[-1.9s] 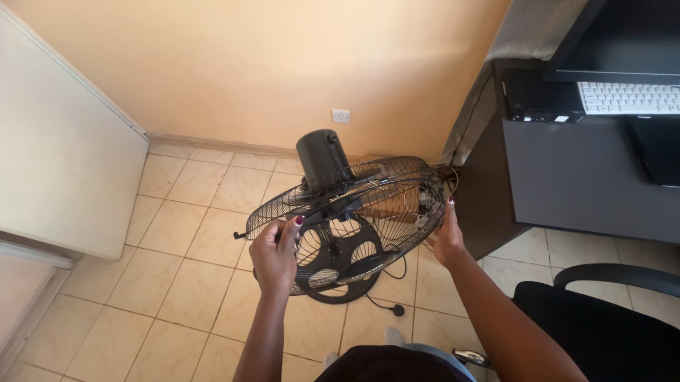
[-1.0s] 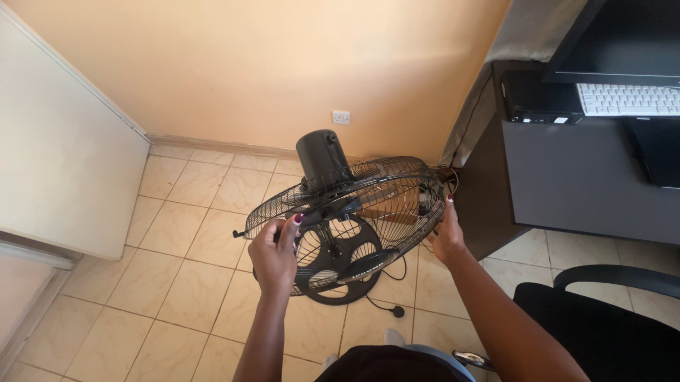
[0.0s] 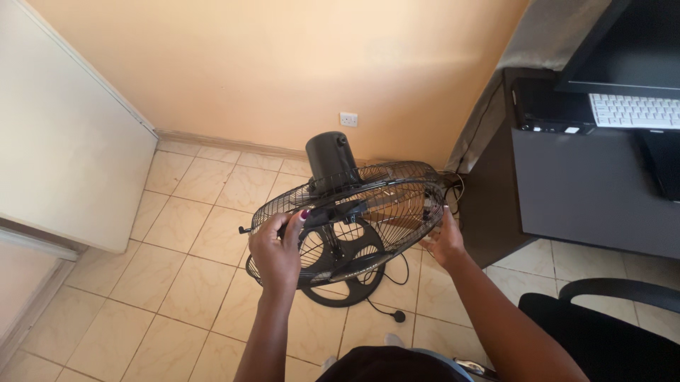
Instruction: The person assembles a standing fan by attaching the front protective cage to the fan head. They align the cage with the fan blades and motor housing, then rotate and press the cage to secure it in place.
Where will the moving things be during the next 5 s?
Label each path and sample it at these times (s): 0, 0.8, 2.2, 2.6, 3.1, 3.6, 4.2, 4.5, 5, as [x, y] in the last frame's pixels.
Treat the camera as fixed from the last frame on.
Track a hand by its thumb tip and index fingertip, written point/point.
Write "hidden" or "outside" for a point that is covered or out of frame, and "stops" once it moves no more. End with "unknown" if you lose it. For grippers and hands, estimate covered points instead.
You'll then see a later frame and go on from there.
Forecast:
black wire front fan cage: [351, 242] [350, 241] [348, 237] [346, 234] [345, 223] [342, 212] stops
black standing fan: [341, 211] [341, 211] [338, 212] [337, 211] [335, 207] [333, 200] [333, 196] stops
left hand: [302, 213]/[295, 222] [334, 251]/[278, 202] [327, 252]/[300, 201] [325, 247]/[295, 196] [320, 235]/[292, 183] [317, 222]/[287, 172] [316, 218]/[288, 167] [318, 220]/[287, 168] [319, 223]/[289, 174]
right hand: [446, 206]/[430, 207] [447, 205]/[434, 207] [446, 205]/[434, 207] [445, 203]/[434, 204] [446, 190]/[440, 191] [443, 178]/[433, 182] [439, 175]/[428, 177] [439, 175]/[432, 179] [441, 175]/[424, 184]

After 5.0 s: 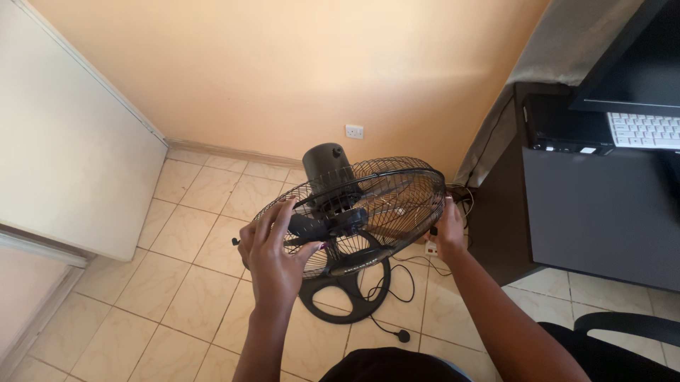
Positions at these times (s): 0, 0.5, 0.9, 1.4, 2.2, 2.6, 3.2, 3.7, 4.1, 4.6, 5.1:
black wire front fan cage: [348, 231] [349, 230] [346, 226] [340, 212] [324, 191] [318, 189] [314, 189] stops
black standing fan: [339, 220] [339, 219] [339, 219] [333, 208] [317, 192] [313, 192] [309, 193] [311, 193] [312, 192] [316, 193] [317, 191]
left hand: [321, 250]/[292, 201] [318, 248]/[289, 201] [315, 242]/[283, 193] [296, 225]/[261, 177] [262, 196]/[225, 152] [254, 193]/[219, 149] [248, 189]/[216, 151] [251, 186]/[217, 149] [247, 185]/[213, 150] [245, 186]/[210, 154] [242, 186]/[208, 153]
right hand: [450, 196]/[432, 205] [451, 197]/[439, 199] [450, 185]/[443, 186] [442, 165]/[432, 176] [420, 152]/[418, 159] [412, 155]/[423, 155] [406, 153]/[429, 150] [399, 166]/[430, 156] [392, 172]/[427, 154] [389, 168]/[424, 144] [386, 168]/[427, 146]

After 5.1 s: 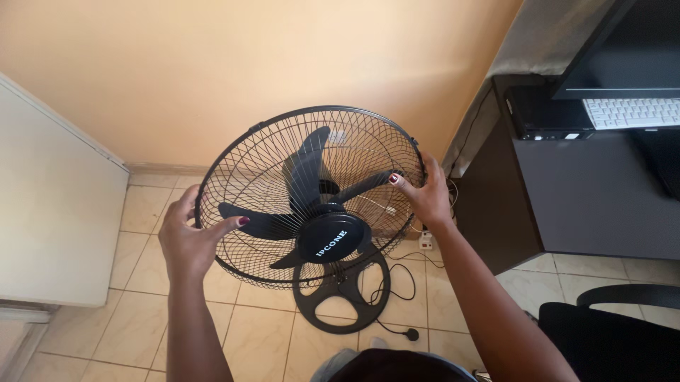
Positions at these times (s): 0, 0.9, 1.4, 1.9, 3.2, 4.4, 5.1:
right hand: [389, 181]/[425, 154] [391, 181]/[422, 156] [391, 183]/[423, 156] [394, 182]/[426, 159] [393, 185]/[425, 161] [326, 199]/[354, 177] [330, 193]/[351, 184]

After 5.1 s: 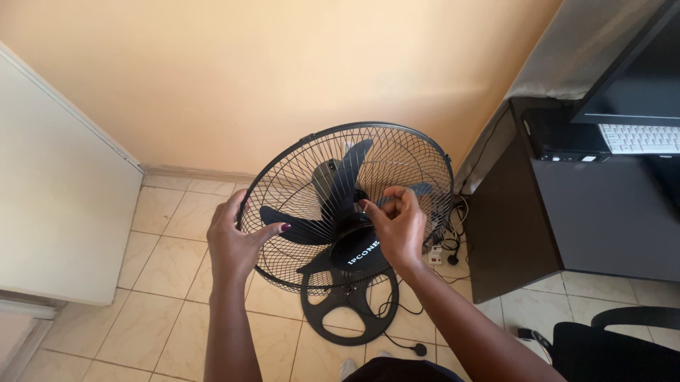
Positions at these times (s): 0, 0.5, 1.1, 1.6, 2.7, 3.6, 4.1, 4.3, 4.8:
black wire front fan cage: [348, 216] [350, 218] [351, 217] [350, 217] [354, 223] [353, 231] [358, 224] stops
left hand: [286, 227]/[246, 192] [286, 228]/[246, 193] [289, 230]/[247, 189] [291, 228]/[247, 189] [249, 198]/[248, 190] [249, 195]/[247, 196] [254, 193]/[258, 203] [254, 193]/[258, 204] [251, 194]/[258, 213]
right hand: [367, 204]/[387, 195] [364, 202]/[384, 195] [364, 201]/[384, 194] [353, 202]/[373, 193] [328, 224]/[342, 211] [347, 234]/[362, 221] [346, 225]/[364, 213] [346, 225]/[363, 214] [344, 221]/[361, 208]

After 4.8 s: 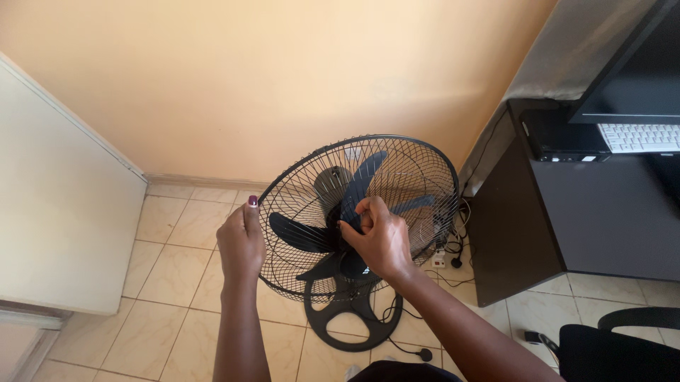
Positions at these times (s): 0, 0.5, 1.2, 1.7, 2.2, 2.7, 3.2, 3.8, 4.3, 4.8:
left hand: [252, 200]/[259, 219] [319, 204]/[262, 164] [341, 216]/[316, 142] [339, 208]/[315, 141] [339, 208]/[312, 138] [336, 206]/[309, 143] [334, 207]/[303, 143] stops
right hand: [345, 225]/[361, 212] [342, 225]/[359, 212] [342, 222]/[359, 210] [343, 222]/[358, 207] [349, 218]/[358, 206] [352, 224]/[356, 205] [397, 201]/[400, 186] [430, 187]/[452, 169] [425, 190]/[449, 170] [426, 189]/[457, 168]

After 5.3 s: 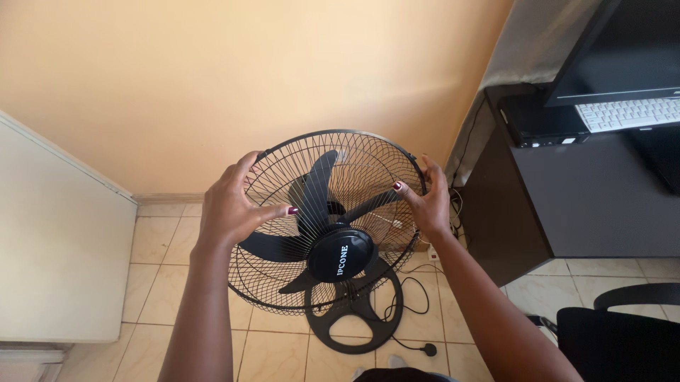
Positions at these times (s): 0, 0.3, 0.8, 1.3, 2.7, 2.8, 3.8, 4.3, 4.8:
black standing fan: [327, 231] [326, 231] [325, 232] [326, 234] [314, 236] stops
left hand: [295, 213]/[258, 154] [292, 215]/[256, 154] [290, 218]/[257, 155] [291, 215]/[256, 156] [289, 217]/[251, 160] [291, 216]/[250, 158] [290, 215]/[252, 161] [286, 218]/[256, 162] [243, 163]/[258, 161]
right hand: [391, 189]/[425, 158] [392, 190]/[426, 157] [390, 193]/[420, 160] [392, 189]/[422, 162] [317, 228]/[336, 210] [316, 226]/[335, 207] [317, 221]/[337, 211] stops

